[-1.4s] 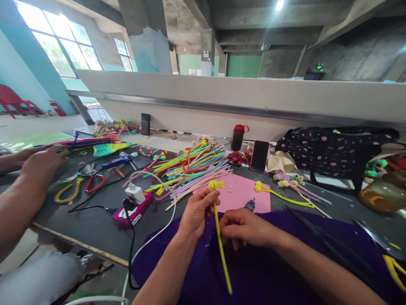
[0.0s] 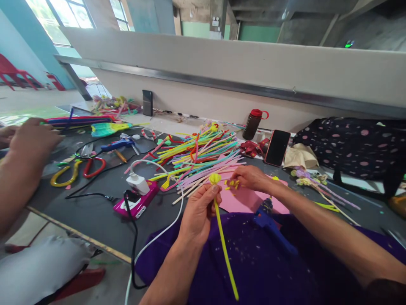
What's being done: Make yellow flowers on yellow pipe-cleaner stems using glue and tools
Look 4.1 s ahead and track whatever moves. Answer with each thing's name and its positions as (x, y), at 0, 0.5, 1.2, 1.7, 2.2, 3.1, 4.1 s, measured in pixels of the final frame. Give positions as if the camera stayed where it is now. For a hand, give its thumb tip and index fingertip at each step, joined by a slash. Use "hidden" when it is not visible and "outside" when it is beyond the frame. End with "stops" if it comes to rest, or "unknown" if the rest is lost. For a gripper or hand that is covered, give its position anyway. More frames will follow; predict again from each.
yellow pipe-cleaner flower with stem: (222, 236) (224, 237) (224, 253) (258, 252) (254, 252) stops
small yellow petal piece: hidden hidden (257, 206) (282, 206) (270, 202) (271, 205) hidden
left hand: (218, 188)/(220, 191) (221, 189)/(223, 192) (238, 203)/(239, 204) (273, 203)/(270, 206) (269, 203)/(266, 205) (271, 207)/(267, 214) (271, 207)/(267, 212)
right hand: (236, 178)/(233, 180) (228, 190)/(227, 191) (256, 211)/(253, 208) (289, 208)/(283, 203) (274, 203)/(271, 201) (277, 207)/(275, 211) (275, 206)/(275, 207)

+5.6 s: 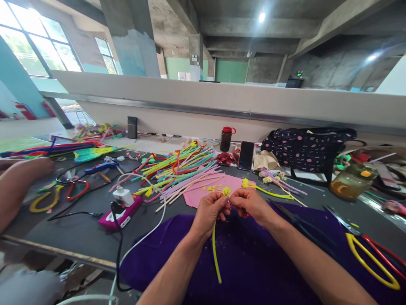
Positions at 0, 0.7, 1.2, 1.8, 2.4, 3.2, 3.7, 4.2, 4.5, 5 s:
yellow pipe-cleaner flower with stem: (214, 235) (214, 234) (214, 234) (214, 235) (214, 235) (209, 231) (208, 230) (206, 230) stops
blue hot glue gun: hidden hidden hidden hidden hidden (237, 212) (248, 188) (239, 199) stops
left hand: (229, 197)/(229, 203) (228, 196)/(227, 204) (227, 197)/(228, 204) (228, 197)/(228, 205) (228, 196)/(227, 204) (217, 192)/(216, 200) (214, 189)/(214, 197) stops
right hand: (230, 200)/(234, 206) (230, 198)/(231, 203) (232, 199)/(230, 201) (231, 198)/(232, 202) (231, 198)/(232, 202) (241, 223)/(246, 217) (250, 201)/(237, 200) (240, 212)/(230, 207) (240, 212)/(229, 207) (239, 213)/(231, 216)

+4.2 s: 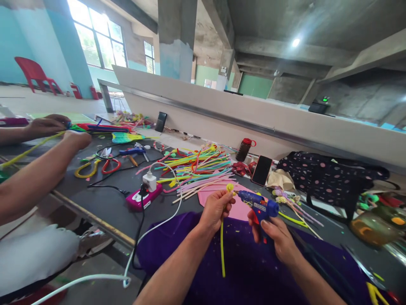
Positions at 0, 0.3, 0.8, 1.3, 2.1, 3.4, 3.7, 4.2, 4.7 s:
right hand: (260, 221)/(249, 215) (261, 221)/(248, 214) (260, 222)/(250, 223) (257, 223)/(249, 225) (257, 225)/(251, 232) (258, 223)/(255, 234) stops

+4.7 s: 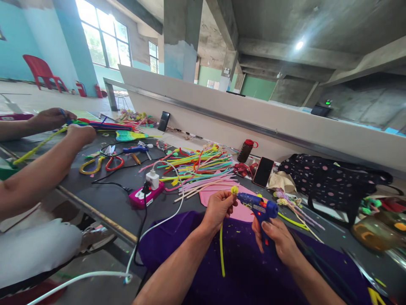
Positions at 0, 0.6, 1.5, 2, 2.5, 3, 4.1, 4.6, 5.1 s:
yellow pipe-cleaner flower with stem: (221, 230) (222, 228) (226, 236) (223, 229) (255, 212) (254, 213) (254, 215) (254, 215) (221, 232)
blue hot glue gun: (262, 209) (248, 214) (248, 221) stops
left hand: (237, 194)/(235, 201) (234, 193)/(232, 200) (252, 209)/(247, 218) (258, 207)/(254, 215) (255, 216)/(251, 225) (253, 218)/(251, 225) (252, 218)/(251, 225) (253, 218)/(252, 225) (252, 209)/(251, 215)
right hand: (261, 222)/(258, 235) (249, 224)/(254, 221) (256, 217)/(253, 215) (273, 204)/(271, 205) (266, 211)/(263, 213) (260, 213)/(259, 215) (258, 213)/(258, 215) (258, 214)/(258, 215) (274, 201)/(267, 199)

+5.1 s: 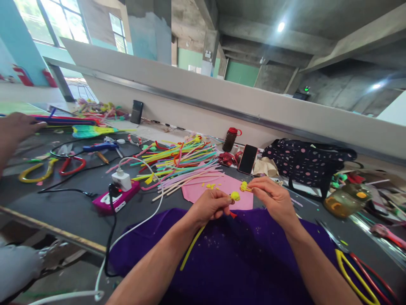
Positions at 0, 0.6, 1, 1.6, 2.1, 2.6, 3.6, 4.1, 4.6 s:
yellow pipe-cleaner flower with stem: (202, 229) (209, 226) (210, 226) (210, 226) (211, 224) (208, 225) (219, 217) (230, 237) (230, 233)
left hand: (233, 201)/(234, 206) (234, 200)/(232, 208) (233, 197)/(231, 207) (235, 200)/(231, 207) (235, 200)/(237, 207) (236, 204)/(231, 208) (228, 194)/(232, 195) (229, 194)/(231, 197) (228, 195)/(225, 196)
right hand: (255, 190)/(248, 189) (240, 205)/(236, 192) (239, 204)/(234, 194) (238, 204)/(234, 194) (241, 200)/(237, 190) (237, 205)/(234, 189) (224, 207)/(222, 204) (228, 206)/(225, 213) (229, 206)/(228, 211)

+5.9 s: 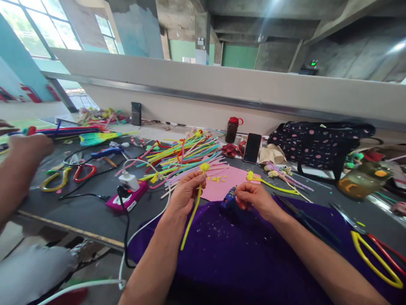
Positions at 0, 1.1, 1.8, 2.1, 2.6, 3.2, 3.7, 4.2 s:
yellow pipe-cleaner flower with stem: (195, 208) (200, 209) (217, 217) (221, 221) (223, 227) (225, 226) (226, 224) (228, 223)
small yellow petal piece: hidden hidden (218, 182) (221, 184) (225, 190) (225, 190) hidden hidden
left hand: (207, 177)/(205, 179) (208, 177)/(207, 180) (214, 180)/(216, 184) (219, 184)/(219, 190) (225, 190)/(224, 197) (226, 189)/(224, 196) stops
right hand: (237, 194)/(239, 198) (218, 177)/(218, 179) (220, 184)/(218, 180) (225, 186)/(224, 185) (229, 189)/(226, 189) (228, 192)/(229, 193) (227, 189)/(227, 189) (229, 187)/(229, 189)

